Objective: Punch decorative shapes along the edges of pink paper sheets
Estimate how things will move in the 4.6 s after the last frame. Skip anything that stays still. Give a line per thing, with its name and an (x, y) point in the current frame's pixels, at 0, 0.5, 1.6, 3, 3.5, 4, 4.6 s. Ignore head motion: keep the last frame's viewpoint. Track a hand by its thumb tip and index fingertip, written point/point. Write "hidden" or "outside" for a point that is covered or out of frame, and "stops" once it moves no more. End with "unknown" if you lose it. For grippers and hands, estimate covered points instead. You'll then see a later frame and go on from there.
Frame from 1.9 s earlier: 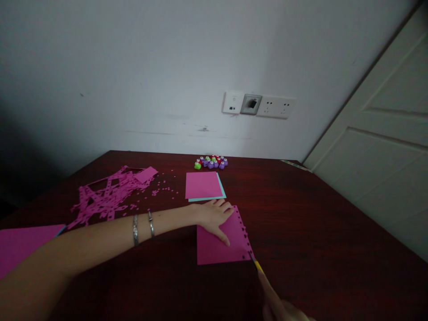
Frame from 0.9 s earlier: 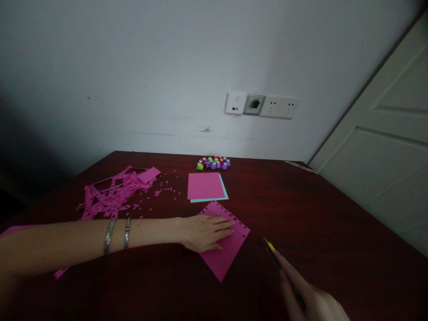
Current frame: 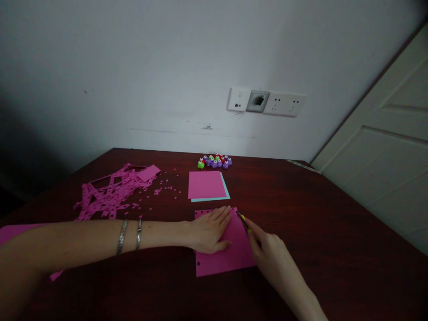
pink paper sheet with punched edges: (223, 243) (223, 243) (222, 244) (223, 245) (223, 245) (222, 242) (219, 230)
yellow utility knife: (247, 224) (246, 224) (245, 225) (261, 267) hidden hidden (250, 195)
left hand: (232, 245)/(233, 215) (232, 245)/(234, 215) (234, 246)/(235, 214) (235, 249)/(236, 212) (234, 249)/(236, 214) (234, 247)/(235, 212) (247, 189)/(247, 191)
right hand: (253, 233)/(244, 220) (252, 234)/(242, 219) (249, 238)/(241, 223) (273, 299)/(254, 270) unknown

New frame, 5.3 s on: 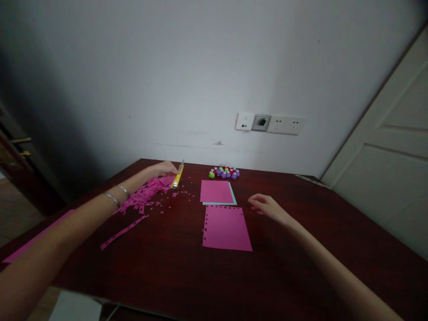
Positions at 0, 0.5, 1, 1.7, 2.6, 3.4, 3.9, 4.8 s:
pink paper sheet with punched edges: (226, 227) (226, 227) (226, 227) (226, 227) (228, 208) (230, 205) (223, 203) (225, 183)
yellow utility knife: (178, 176) (145, 187) stops
left hand: (181, 173)/(178, 175) (153, 186)/(145, 183) (164, 180)/(160, 178) (208, 210)/(208, 207) (223, 186)/(223, 188) (224, 184)/(223, 186) (225, 186)/(222, 189) (214, 172)/(215, 173)
right hand: (251, 200)/(250, 202) (254, 204)/(252, 206) (249, 208)/(246, 208) (241, 213)/(237, 207) (224, 190)/(226, 194) (224, 187)/(224, 191) (224, 191)/(223, 194) (236, 178)/(236, 182)

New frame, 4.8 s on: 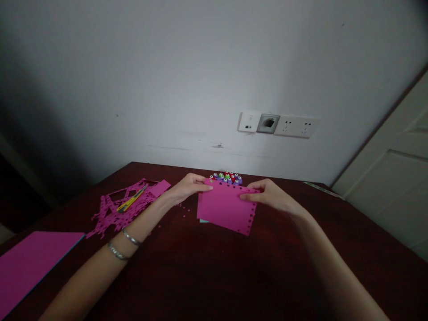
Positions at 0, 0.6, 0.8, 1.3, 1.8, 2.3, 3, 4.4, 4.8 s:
pink paper sheet with punched edges: (228, 207) (216, 239) (216, 235) (230, 239) (222, 232) (220, 218) (225, 225) (246, 251) (239, 241)
left hand: (213, 189)/(215, 189) (226, 208)/(220, 211) (226, 208)/(222, 210) (229, 206)/(227, 210) (228, 203)/(228, 206) (219, 184)/(221, 188) (224, 199)/(222, 204) (234, 221)/(229, 223) (229, 212)/(225, 214)
right hand: (241, 199)/(242, 202) (226, 192)/(229, 207) (226, 194)/(233, 208) (225, 194)/(225, 207) (225, 192)/(230, 206) (233, 206)/(232, 209) (235, 203)/(232, 194) (234, 232)/(236, 232) (234, 217)/(232, 220)

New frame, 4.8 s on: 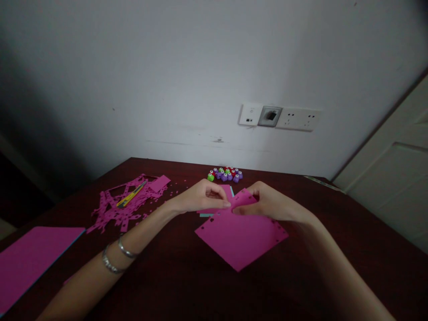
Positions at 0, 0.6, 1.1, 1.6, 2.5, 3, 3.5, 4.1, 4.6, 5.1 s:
pink paper sheet with punched edges: (241, 236) (244, 244) (245, 240) (241, 244) (244, 247) (245, 251) (222, 201) (212, 244) (224, 234) (227, 236)
left hand: (230, 208)/(227, 209) (236, 213)/(229, 216) (233, 210)/(229, 213) (237, 214)/(229, 218) (237, 214)/(225, 220) (236, 213)/(226, 219) (214, 176)/(215, 178) (230, 208)/(224, 213) (232, 203)/(229, 209) (231, 195)/(229, 201)
right hand: (237, 213)/(234, 216) (232, 221)/(235, 225) (235, 219)/(237, 221) (235, 224)/(236, 225) (235, 222)/(237, 227) (235, 221)/(236, 224) (241, 194)/(237, 189) (230, 197)/(235, 212) (231, 195)/(239, 208) (232, 191)/(236, 203)

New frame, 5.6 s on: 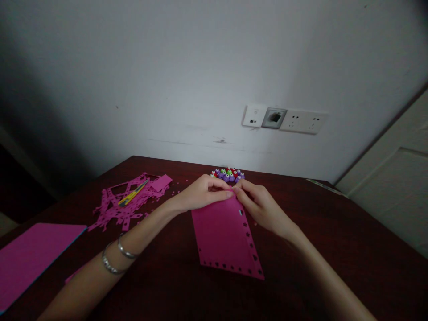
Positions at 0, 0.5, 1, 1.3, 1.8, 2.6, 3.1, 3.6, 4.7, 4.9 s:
pink paper sheet with punched edges: (225, 235) (232, 211) (245, 242) (244, 253) (243, 257) (224, 271) (236, 251) (246, 268) (233, 252) (234, 246)
left hand: (232, 195)/(235, 197) (217, 192)/(217, 193) (234, 216)/(234, 215) (234, 211)/(234, 212) (235, 218)/(233, 219) (235, 209)/(233, 211) (241, 217)/(235, 215) (241, 215)/(230, 217) (242, 217)/(232, 222) (241, 213)/(233, 218)
right hand: (235, 190)/(238, 202) (260, 187)/(257, 191) (238, 219)/(241, 227) (240, 223)/(235, 225) (237, 223)/(238, 234) (239, 217)/(243, 230) (237, 231)/(236, 233) (237, 230)/(234, 234) (238, 235)/(231, 232) (239, 233)/(232, 230)

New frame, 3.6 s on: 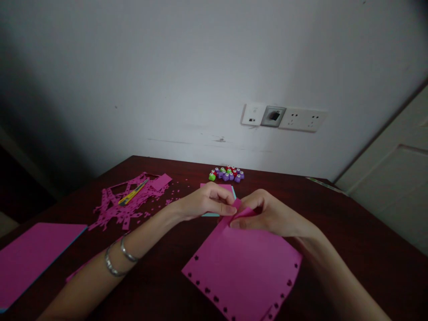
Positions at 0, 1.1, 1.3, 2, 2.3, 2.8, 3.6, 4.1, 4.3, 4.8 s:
pink paper sheet with punched edges: (243, 266) (231, 250) (232, 244) (233, 221) (226, 205) (220, 250) (231, 248) (237, 228) (237, 238) (232, 244)
left hand: (239, 213)/(228, 216) (240, 216)/(230, 221) (238, 212)/(231, 217) (221, 174)/(229, 189) (223, 188)/(225, 188) (233, 220)/(207, 210) (237, 221)/(233, 220) (238, 217)/(229, 214) (237, 217)/(226, 215) (237, 218)/(225, 216)
right hand: (235, 228)/(232, 232) (236, 233)/(229, 231) (236, 231)/(230, 229) (242, 203)/(245, 209) (257, 216)/(243, 201) (242, 216)/(241, 221) (237, 212)/(243, 221) (240, 200)/(250, 216) (240, 199)/(248, 216) (239, 201)/(246, 218)

